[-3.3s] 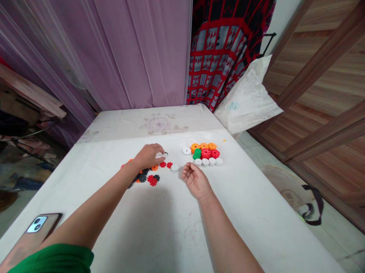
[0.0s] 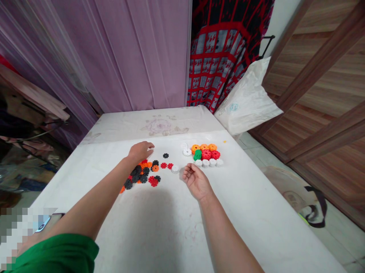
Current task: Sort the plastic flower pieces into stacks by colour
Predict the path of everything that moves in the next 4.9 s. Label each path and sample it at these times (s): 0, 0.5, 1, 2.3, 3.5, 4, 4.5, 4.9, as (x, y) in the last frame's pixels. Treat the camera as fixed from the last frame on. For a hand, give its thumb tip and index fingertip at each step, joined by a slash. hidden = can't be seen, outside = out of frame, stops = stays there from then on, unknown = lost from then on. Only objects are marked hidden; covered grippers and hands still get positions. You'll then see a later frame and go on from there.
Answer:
left hand: (152, 150)/(154, 148) (159, 152)/(158, 149) (163, 160)/(163, 156) (158, 153)/(159, 148) (174, 171)/(175, 162) (167, 180)/(169, 165) (170, 178)/(172, 164) (165, 179)/(165, 167)
right hand: (190, 164)/(190, 166) (189, 164)/(190, 165) (189, 164)/(190, 166) (218, 162)/(219, 174) (212, 159)/(212, 168) (182, 178)/(180, 163) (178, 178)/(176, 165) (182, 179)/(183, 166)

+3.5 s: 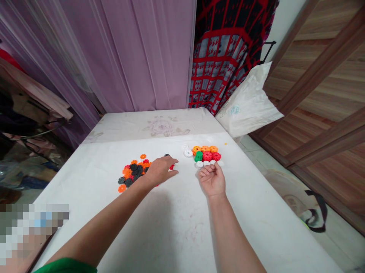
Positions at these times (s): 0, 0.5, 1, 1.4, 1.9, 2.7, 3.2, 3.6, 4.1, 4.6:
stack of white flower pieces: (177, 168) (177, 168) (176, 170) (177, 169) (176, 170) (179, 169) (181, 167) (181, 166) (182, 165) (186, 164)
left hand: (176, 171)/(177, 163) (169, 180)/(170, 166) (171, 179)/(173, 165) (167, 179)/(167, 167) (139, 173)/(140, 163) (138, 173)/(140, 163) (139, 173)/(140, 164) (168, 179)/(171, 171) (168, 161)/(175, 155) (171, 159)/(178, 155)
right hand: (214, 160)/(214, 170) (183, 178)/(182, 164) (179, 178)/(177, 165) (183, 180)/(184, 167) (175, 177)/(172, 157) (179, 173)/(175, 156) (182, 171)/(176, 155) (196, 168)/(192, 159) (209, 181)/(204, 178) (209, 181)/(203, 178)

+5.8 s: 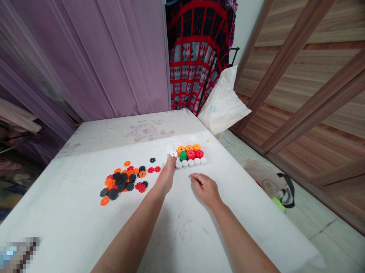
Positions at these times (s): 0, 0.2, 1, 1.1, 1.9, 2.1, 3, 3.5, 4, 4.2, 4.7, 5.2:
pile of orange, black and red flower pieces: (123, 181) (123, 181) (123, 181) (123, 181) (121, 183) (130, 179) (135, 179) stops
left hand: (169, 155)/(177, 154) (167, 154)/(176, 154) (159, 179)/(165, 175) (157, 181)/(164, 177) (129, 187)/(118, 175) (143, 187)/(134, 173) (127, 176)/(126, 168) (140, 185)/(135, 172) (134, 183)/(136, 176) (135, 182)/(137, 176) (125, 181)/(135, 177) (128, 179)/(134, 174)
right hand: (195, 179)/(190, 177) (195, 179)/(189, 177) (195, 179)/(190, 176) (195, 179)/(190, 176) (178, 184)/(174, 181) (172, 183)/(168, 181) (136, 167)/(139, 158) (158, 179)/(157, 168) (150, 176)/(145, 170) (144, 174)/(142, 168) (157, 173)/(151, 171) (154, 177)/(149, 170)

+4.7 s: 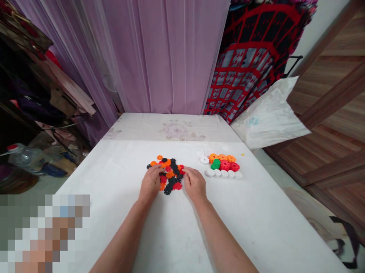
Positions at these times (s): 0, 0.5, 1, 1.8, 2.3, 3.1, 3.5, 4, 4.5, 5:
black flower piece: hidden hidden hidden hidden (185, 178) (185, 178) (185, 179) (190, 182) stops
left hand: (157, 173)/(165, 171) (159, 172)/(165, 169) (166, 176)/(170, 171) (173, 182)/(177, 176) (172, 182)/(175, 175) (171, 181)/(174, 174) (171, 181)/(174, 174) (167, 176)/(171, 171) (144, 168)/(148, 162) (150, 170)/(153, 165)
right hand: (188, 174)/(181, 170) (183, 177)/(179, 168) (183, 180)/(178, 173) (182, 187)/(179, 177) (191, 185)/(188, 179) (187, 184)/(186, 176) (185, 182)/(185, 177) (190, 183)/(191, 181) (191, 183)/(192, 183) (191, 183)/(189, 178)

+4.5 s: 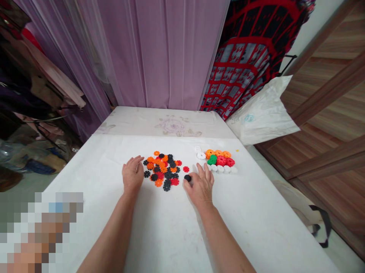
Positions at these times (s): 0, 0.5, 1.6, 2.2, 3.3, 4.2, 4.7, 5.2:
black flower piece: hidden hidden (184, 171) (191, 175) (188, 177) (188, 177) (188, 176) hidden
left hand: (140, 164)/(144, 158) (146, 166)/(150, 161) stops
right hand: (188, 178)/(189, 178) (188, 179)/(186, 173) (184, 173)/(184, 170) (191, 177)/(192, 175) (187, 181)/(188, 175) (187, 180)/(189, 174) (188, 180)/(189, 174) (169, 186)/(171, 180)

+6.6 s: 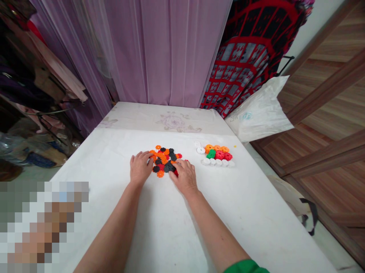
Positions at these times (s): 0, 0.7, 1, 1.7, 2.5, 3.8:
right hand: (171, 171)/(171, 165) (190, 171)/(190, 166) (189, 172)/(188, 167) (188, 170)/(184, 168) (176, 169)/(177, 166) (176, 168)/(179, 166)

